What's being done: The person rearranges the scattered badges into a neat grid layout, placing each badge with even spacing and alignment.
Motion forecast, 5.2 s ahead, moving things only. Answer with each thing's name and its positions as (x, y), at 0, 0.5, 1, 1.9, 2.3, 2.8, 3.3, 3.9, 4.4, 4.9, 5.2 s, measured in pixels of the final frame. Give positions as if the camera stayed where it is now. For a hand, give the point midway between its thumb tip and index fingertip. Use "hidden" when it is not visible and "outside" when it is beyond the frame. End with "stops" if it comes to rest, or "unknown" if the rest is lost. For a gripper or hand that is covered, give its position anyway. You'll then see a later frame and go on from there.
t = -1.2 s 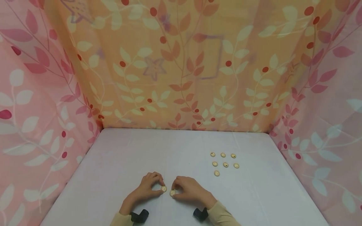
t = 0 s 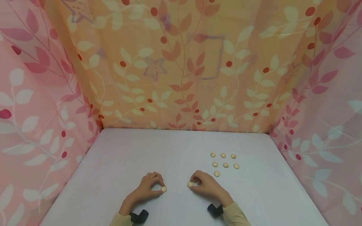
round cream badge: (190, 185) (199, 182) (207, 182) (222, 181) (229, 179) (236, 177) (240, 176) stops
round cream badge: (164, 189) (164, 189) (163, 189) (163, 189) (164, 189) (164, 189) (164, 188) (165, 188) (166, 188) (170, 185) (175, 184)
left hand: (162, 191) (162, 191) (162, 191) (162, 191) (162, 191) (162, 191) (162, 191) (163, 191) (165, 190) (169, 187) (174, 186)
right hand: (190, 186) (198, 184) (206, 184) (222, 183) (229, 181) (237, 179) (241, 178) stops

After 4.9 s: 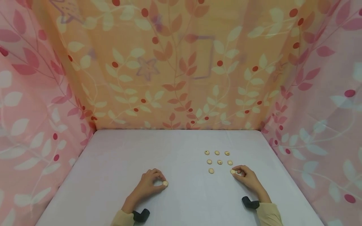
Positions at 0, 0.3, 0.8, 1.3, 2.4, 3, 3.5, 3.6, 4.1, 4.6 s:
round cream badge: (166, 183) (171, 182) (180, 180) (194, 179) (216, 174) (222, 172) stops
left hand: (164, 185) (169, 184) (179, 182) (193, 181) (216, 175) (222, 172) (222, 172) (222, 172) (222, 171) (213, 166)
right hand: (234, 173) (234, 174) (234, 174) (234, 173) (234, 173) (233, 173) (233, 173) (233, 173) (233, 170) (230, 165)

